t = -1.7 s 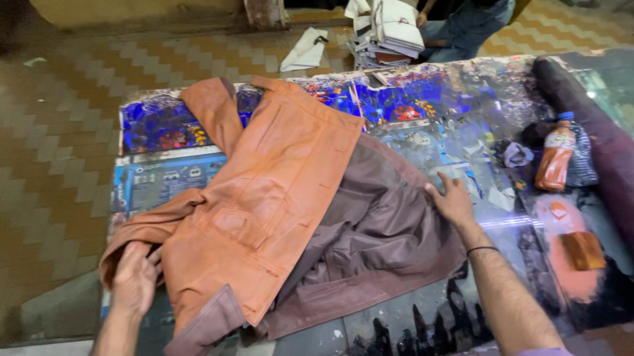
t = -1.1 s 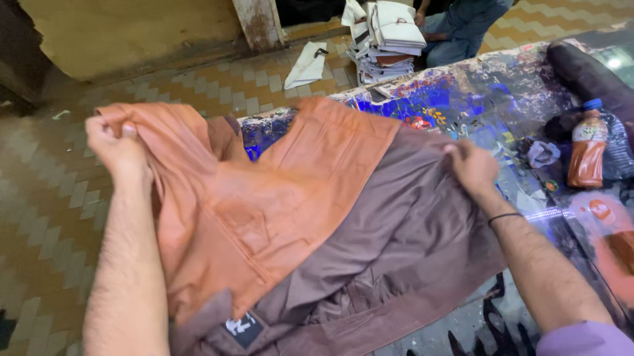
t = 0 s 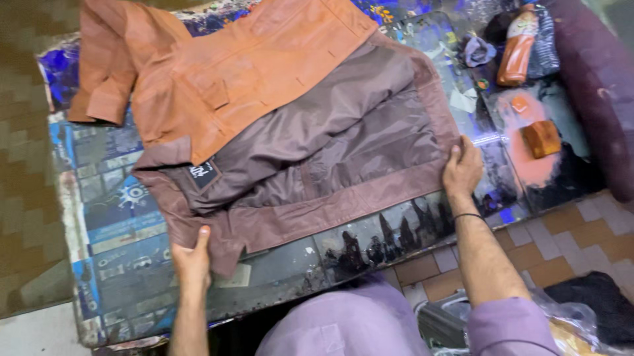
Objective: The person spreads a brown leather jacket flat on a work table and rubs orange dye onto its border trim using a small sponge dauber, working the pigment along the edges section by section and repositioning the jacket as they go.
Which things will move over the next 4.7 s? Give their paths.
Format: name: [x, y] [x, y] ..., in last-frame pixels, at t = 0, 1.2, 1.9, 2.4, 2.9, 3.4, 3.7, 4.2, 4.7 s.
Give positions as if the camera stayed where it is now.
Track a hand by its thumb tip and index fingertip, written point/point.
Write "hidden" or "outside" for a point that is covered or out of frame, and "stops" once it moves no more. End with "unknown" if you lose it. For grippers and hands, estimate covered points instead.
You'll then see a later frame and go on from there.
brown and orange leather jacket: [282, 129] [268, 134] [276, 136] [270, 151] stops
small orange sponge: [540, 139] [540, 139] [540, 139] [544, 129] [529, 105] [537, 139] [540, 143] [472, 145] [430, 168]
left hand: [205, 227]/[172, 215] [348, 214]/[360, 197] [460, 128]/[454, 97] [437, 128]/[438, 103] [434, 127]/[437, 101] [429, 130]/[432, 105] [427, 131]/[425, 111] [417, 138]/[422, 115] [414, 136]/[419, 104]
right hand: [454, 144]/[464, 132] [456, 151]/[458, 139] [452, 193]/[458, 161] [546, 131]/[562, 112] [539, 108]/[538, 97] [552, 137]/[545, 129] [553, 143]/[547, 134] [494, 147]/[486, 139] [458, 162]/[445, 159]

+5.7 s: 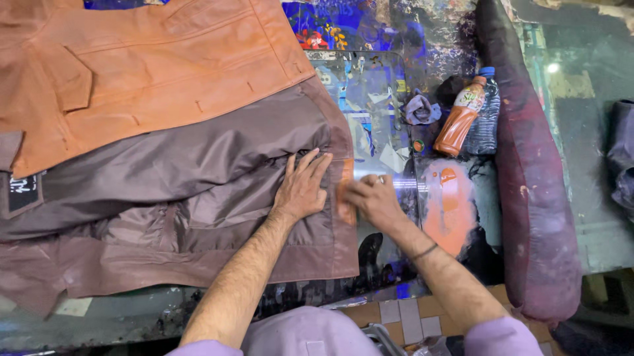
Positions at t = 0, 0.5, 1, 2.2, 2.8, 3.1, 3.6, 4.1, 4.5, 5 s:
small orange sponge: [345, 192] [344, 217] [351, 159] [336, 167] [340, 201] [351, 172] [338, 163] [333, 159] [328, 170] [324, 184]
left hand: [319, 191]/[328, 155] [320, 190]/[328, 162] [323, 185]/[321, 173] [321, 187]/[320, 175] [319, 186]/[320, 174] [320, 191]/[327, 174] [314, 197]/[317, 181] [312, 198]/[313, 184] [306, 201]/[311, 185] [301, 202]/[307, 187]
right hand: [355, 201]/[343, 195] [362, 226]/[346, 219] [356, 170]/[347, 164] [344, 176]/[336, 169] [355, 206]/[341, 200] [364, 188]/[350, 181] [347, 174]/[336, 169] [338, 173]/[332, 167] [337, 180]/[329, 174] [333, 195]/[323, 189]

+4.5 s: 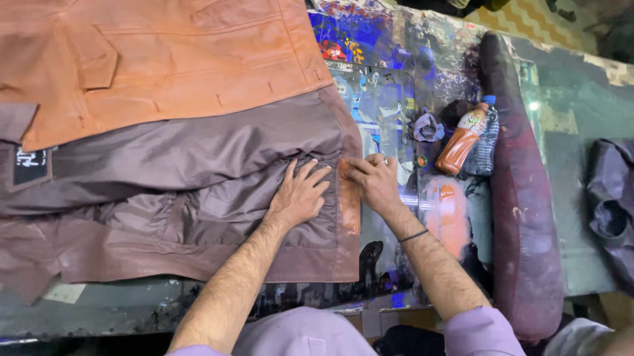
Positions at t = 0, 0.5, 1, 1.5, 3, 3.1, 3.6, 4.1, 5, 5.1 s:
small orange sponge: [347, 169] [342, 183] [342, 174] [337, 175] [325, 195] [327, 184] [315, 184] [311, 195] [310, 170] [318, 169]
left hand: [321, 199]/[326, 183] [315, 200]/[322, 185] [315, 199]/[322, 185] [310, 200]/[318, 186] [301, 204]/[298, 194] [297, 202]/[295, 193] [289, 199]/[289, 189] stops
right hand: [354, 180]/[346, 173] [348, 195]/[339, 188] [349, 186]/[339, 177] [342, 187]/[333, 179] [325, 209]/[319, 201] [321, 199]/[319, 190] [310, 205]/[305, 193] [309, 215]/[306, 205] [308, 185]/[306, 177] [309, 182]/[308, 171]

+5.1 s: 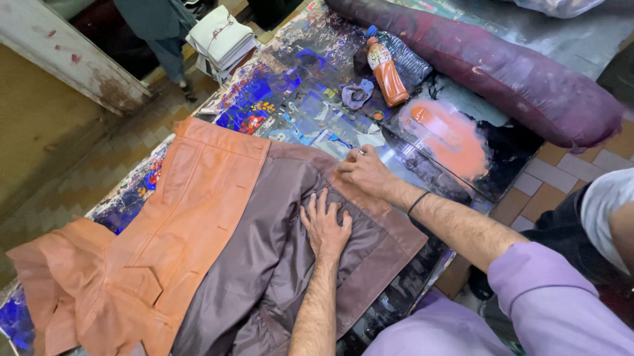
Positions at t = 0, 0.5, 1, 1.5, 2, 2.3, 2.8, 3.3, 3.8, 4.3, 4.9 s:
small orange sponge: [341, 173] [348, 174] [364, 201] [377, 208] [368, 202] [377, 213] [382, 216] [416, 217] [438, 233] stops
left hand: [346, 212]/[338, 207] [345, 213]/[338, 208] [346, 214]/[339, 207] [371, 228]/[366, 217] [372, 234]/[364, 226] [371, 236]/[363, 227] [371, 237]/[363, 227] [369, 236]/[363, 224] [388, 231]/[377, 212] [356, 245]/[364, 224] [345, 240]/[346, 209]
right hand: [345, 188]/[337, 183] [358, 190]/[351, 185] [377, 209]/[371, 204] [394, 212]/[382, 210] [378, 213]/[369, 210] [391, 221]/[380, 220] [396, 224]/[386, 225] [419, 220]/[413, 213] [445, 216]/[436, 203] [448, 221]/[441, 209] [445, 228]/[439, 215]

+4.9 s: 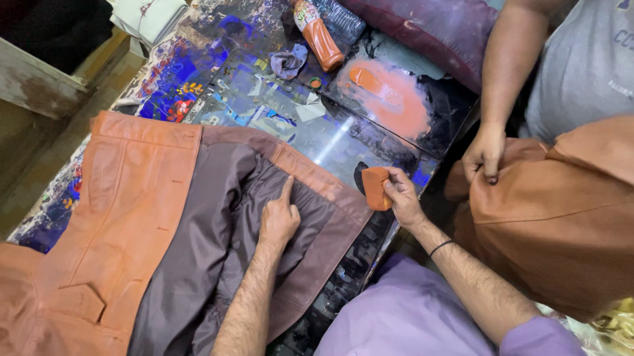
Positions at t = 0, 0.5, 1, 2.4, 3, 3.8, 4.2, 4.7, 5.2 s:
small orange sponge: [376, 188] [377, 186] [380, 190] [388, 167] [374, 60] [406, 93] [356, 180] [361, 188] [362, 182]
left hand: [291, 207]/[288, 176] [310, 211]/[302, 193] [347, 220]/[355, 208] [334, 205]/[321, 188] [336, 193]/[326, 178] [356, 203]/[346, 189] [350, 202]/[341, 194] [346, 204]/[338, 196] [344, 200]/[330, 194]
right hand: [385, 180]/[379, 168] [381, 177]/[377, 165] [382, 175]/[377, 162] [398, 157]/[391, 150] [376, 68]/[372, 59] [405, 103]/[406, 91] [368, 178]/[359, 181] [372, 186]/[361, 191] [377, 180]/[366, 183]

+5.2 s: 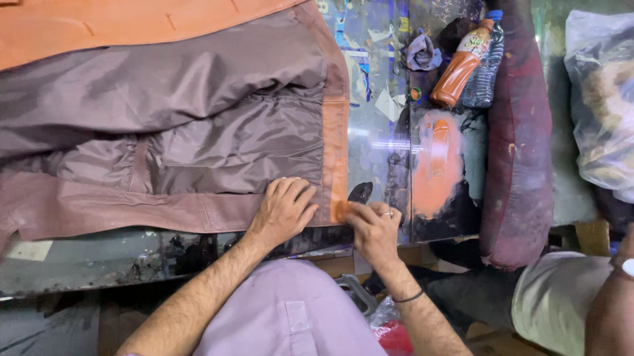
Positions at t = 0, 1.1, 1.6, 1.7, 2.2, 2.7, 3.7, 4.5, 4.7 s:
small orange sponge: [343, 212] [328, 209] [329, 195] [327, 183] [326, 195] [322, 219] [316, 222] [335, 227] [313, 223]
left hand: [315, 208]/[312, 189] [305, 197]/[312, 190] [305, 196]/[311, 189] [305, 197]/[311, 189] [305, 197]/[311, 190] [304, 198]/[310, 190] [286, 201]/[297, 191] [279, 203]/[290, 193] [278, 203]/[289, 193]
right hand: [355, 224]/[345, 216] [344, 219]/[328, 213] [337, 206]/[331, 200] [342, 191]/[332, 187] [336, 207]/[325, 201] [334, 226]/[322, 220] [314, 232]/[308, 220] [326, 237]/[324, 228] [314, 235]/[310, 224]

